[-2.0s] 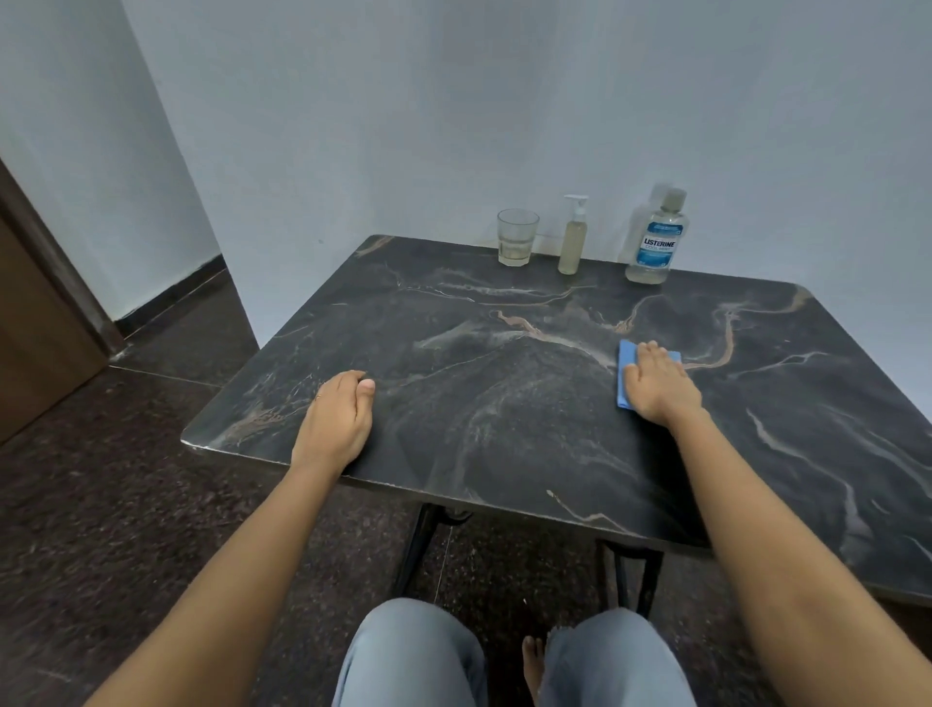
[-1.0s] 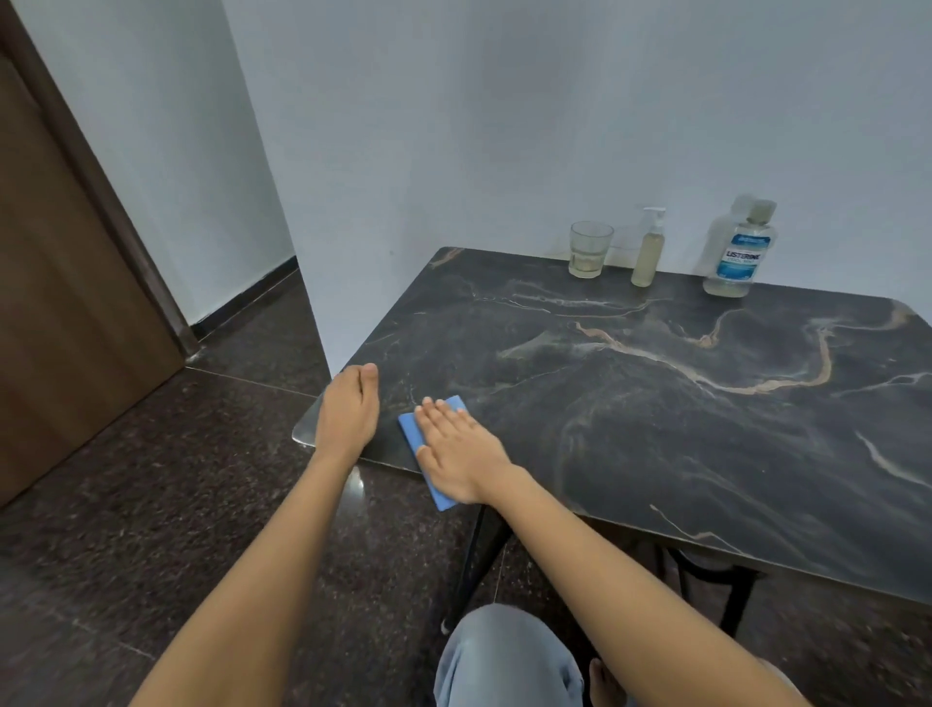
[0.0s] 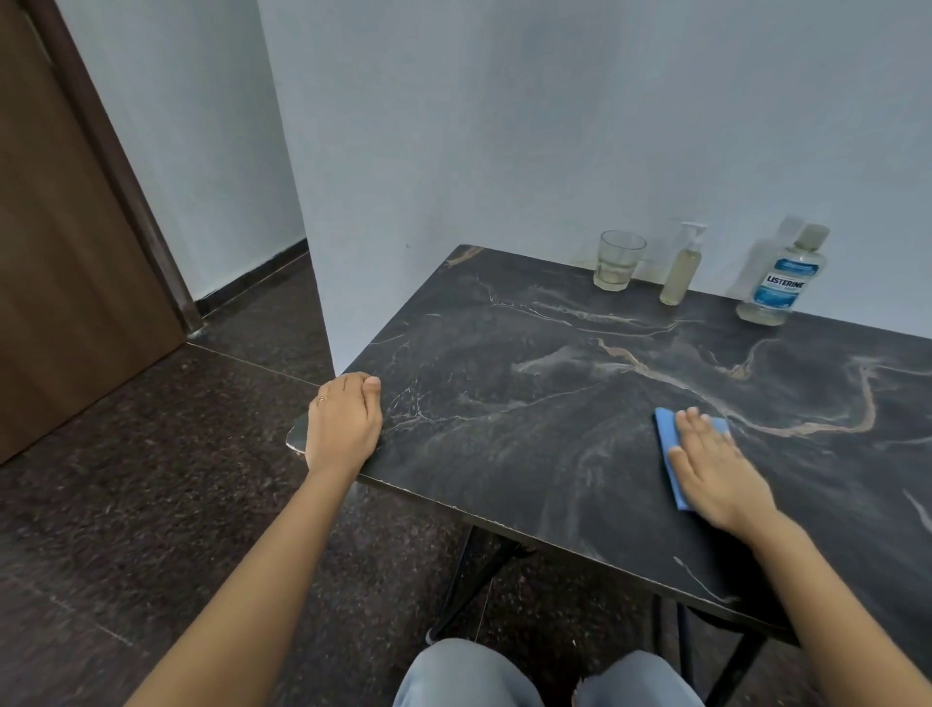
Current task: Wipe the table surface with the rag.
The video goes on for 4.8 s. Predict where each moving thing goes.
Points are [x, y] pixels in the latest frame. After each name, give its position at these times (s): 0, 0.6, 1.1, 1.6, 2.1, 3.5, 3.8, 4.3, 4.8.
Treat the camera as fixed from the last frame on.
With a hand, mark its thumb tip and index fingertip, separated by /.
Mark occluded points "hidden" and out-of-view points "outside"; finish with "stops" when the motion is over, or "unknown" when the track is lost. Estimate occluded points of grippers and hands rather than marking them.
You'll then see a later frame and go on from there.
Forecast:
blue folded rag: [692, 453] [389, 388] [629, 368] [420, 460] [436, 335] [524, 411] [603, 363] [835, 462] [672, 534]
left hand: [367, 380]/[369, 390] [340, 378]/[354, 393] [355, 376]/[359, 386] [346, 369]/[354, 367] [363, 379]/[353, 370] [483, 386]/[484, 408] [497, 393]/[490, 397] [512, 393]/[509, 407] [572, 419]/[573, 444]
right hand: [672, 443]/[684, 415] [382, 382]/[380, 356] [619, 368]/[624, 348] [397, 454]/[392, 411] [434, 327]/[439, 310] [518, 396]/[520, 367] [597, 354]/[601, 334] [829, 457]/[834, 432] [656, 515]/[663, 468]

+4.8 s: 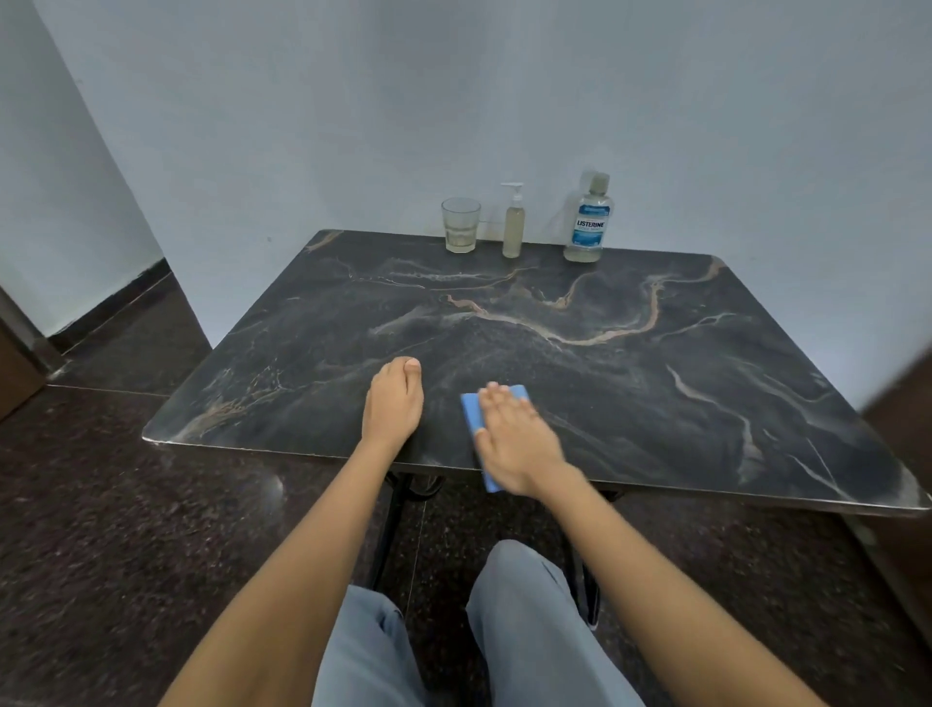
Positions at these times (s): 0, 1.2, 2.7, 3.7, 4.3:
blue folded rag: [498, 434] [763, 430] [858, 474] [487, 324] [643, 314]
left hand: [408, 361]/[417, 383] [513, 372]/[503, 358] [557, 369]/[547, 363] [452, 320]/[451, 325] [466, 323]/[466, 329]
right hand: [480, 422]/[489, 386] [750, 419]/[762, 399] [830, 454]/[856, 438] [477, 315]/[480, 295] [640, 307]/[647, 294]

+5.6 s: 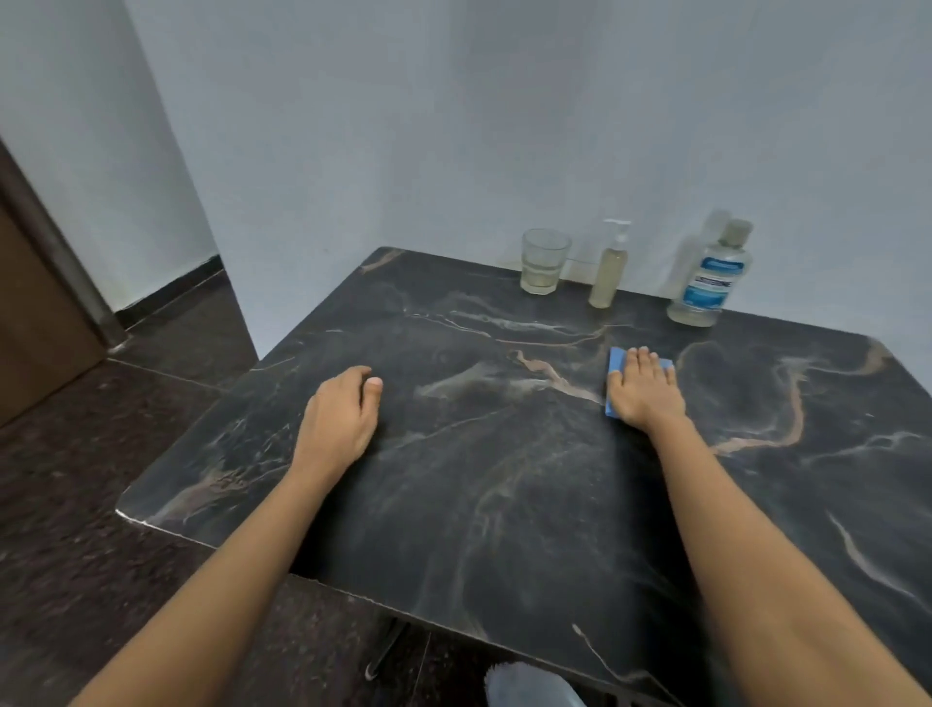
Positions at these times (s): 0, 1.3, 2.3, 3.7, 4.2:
blue folded rag: [635, 383] [264, 540] [445, 608] [606, 618] [334, 582]
left hand: [369, 379]/[365, 378] [154, 485]/[178, 475] [333, 421]/[327, 410] [357, 427]/[353, 430] [294, 415]/[304, 429]
right hand: [619, 371]/[636, 352] [233, 548]/[206, 510] [401, 596]/[397, 520] [561, 598]/[567, 519] [335, 649]/[302, 536]

